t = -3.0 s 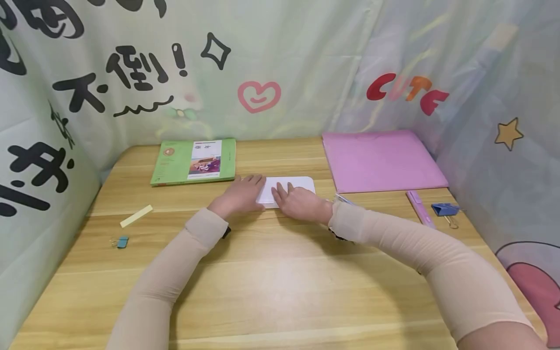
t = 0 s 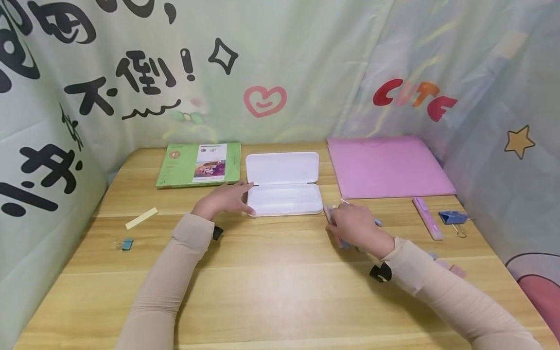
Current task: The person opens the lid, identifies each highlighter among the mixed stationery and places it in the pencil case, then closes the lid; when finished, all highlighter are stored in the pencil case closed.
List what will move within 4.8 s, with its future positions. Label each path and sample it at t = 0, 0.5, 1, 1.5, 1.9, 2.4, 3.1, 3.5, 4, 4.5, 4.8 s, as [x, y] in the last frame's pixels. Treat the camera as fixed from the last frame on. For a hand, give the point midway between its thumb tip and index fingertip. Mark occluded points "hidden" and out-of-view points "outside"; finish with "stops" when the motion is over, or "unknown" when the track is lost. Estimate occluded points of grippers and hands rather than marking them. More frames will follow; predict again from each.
pink highlighter: [328, 216] [326, 211] [284, 191] [281, 199] stops
light blue highlighter: [340, 230] [340, 230] [340, 230] [340, 230] [340, 230] [340, 230] [329, 216] [310, 196] [282, 194] stops
right hand: [338, 230] [336, 223] [298, 193] [296, 197] [322, 201] [346, 232] [341, 229] [323, 201] [294, 191] [297, 193] [314, 196]

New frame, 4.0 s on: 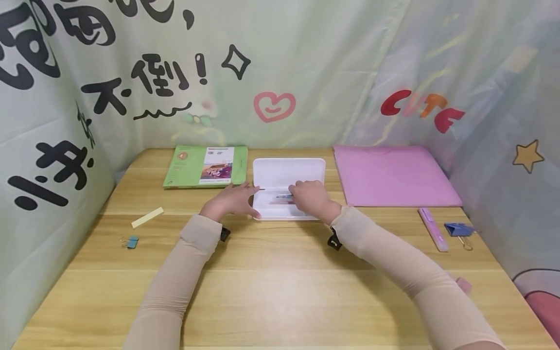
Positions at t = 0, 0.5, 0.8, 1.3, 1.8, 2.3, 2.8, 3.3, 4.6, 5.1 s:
pale yellow highlighter: hidden hidden hidden [343, 223] [342, 223] [332, 209] [288, 197] [286, 200] [291, 200] [291, 200]
right hand: [300, 196] [304, 198] [320, 202] [352, 229] [352, 237] [343, 216] [302, 199] [301, 197] [340, 221] [355, 225]

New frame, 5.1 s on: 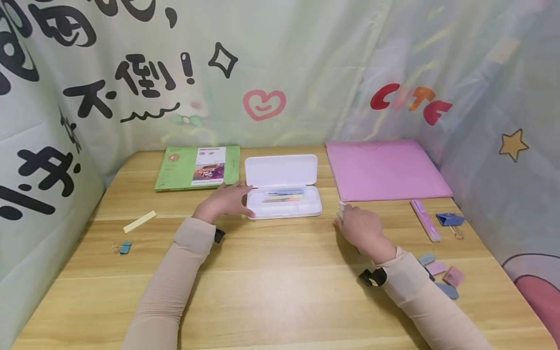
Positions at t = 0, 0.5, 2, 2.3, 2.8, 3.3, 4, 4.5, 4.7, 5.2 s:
beige highlighter: [342, 212] [343, 220] [282, 196] [281, 198] [286, 199] [286, 199] [286, 199] hidden hidden hidden
lavender-blue highlighter: hidden hidden hidden hidden hidden [353, 226] [344, 205] [304, 189] [288, 191] [279, 194]
right hand: [348, 221] [355, 226] [297, 194] [293, 198] [323, 194] [358, 219] [354, 213] [317, 190] [302, 190] [293, 193]

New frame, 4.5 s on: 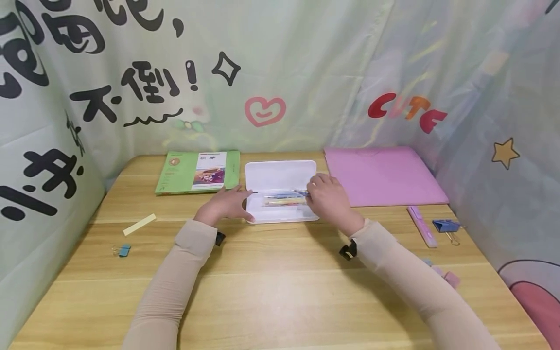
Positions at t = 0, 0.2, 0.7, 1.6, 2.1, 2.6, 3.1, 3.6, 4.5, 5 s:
lavender-blue highlighter: [304, 193] [288, 195] [279, 198] [285, 197] [285, 197] [285, 197] [285, 197] [285, 197] hidden hidden
pale green highlighter: hidden hidden hidden hidden hidden [350, 222] [341, 212] [317, 195] [275, 199] [277, 200]
right hand: [315, 195] [302, 194] [292, 197] [334, 208] [356, 217] [360, 229] [350, 213] [332, 197] [283, 197] [290, 197]

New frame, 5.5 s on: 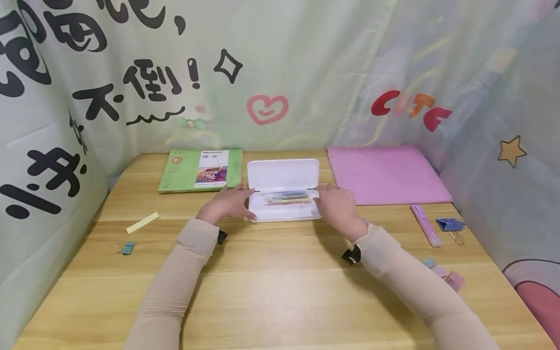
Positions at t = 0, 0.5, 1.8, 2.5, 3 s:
blue highlighter: hidden hidden [352, 217] [288, 198] [283, 200]
right hand: [324, 200] [345, 207] [365, 220] [303, 200] [298, 198]

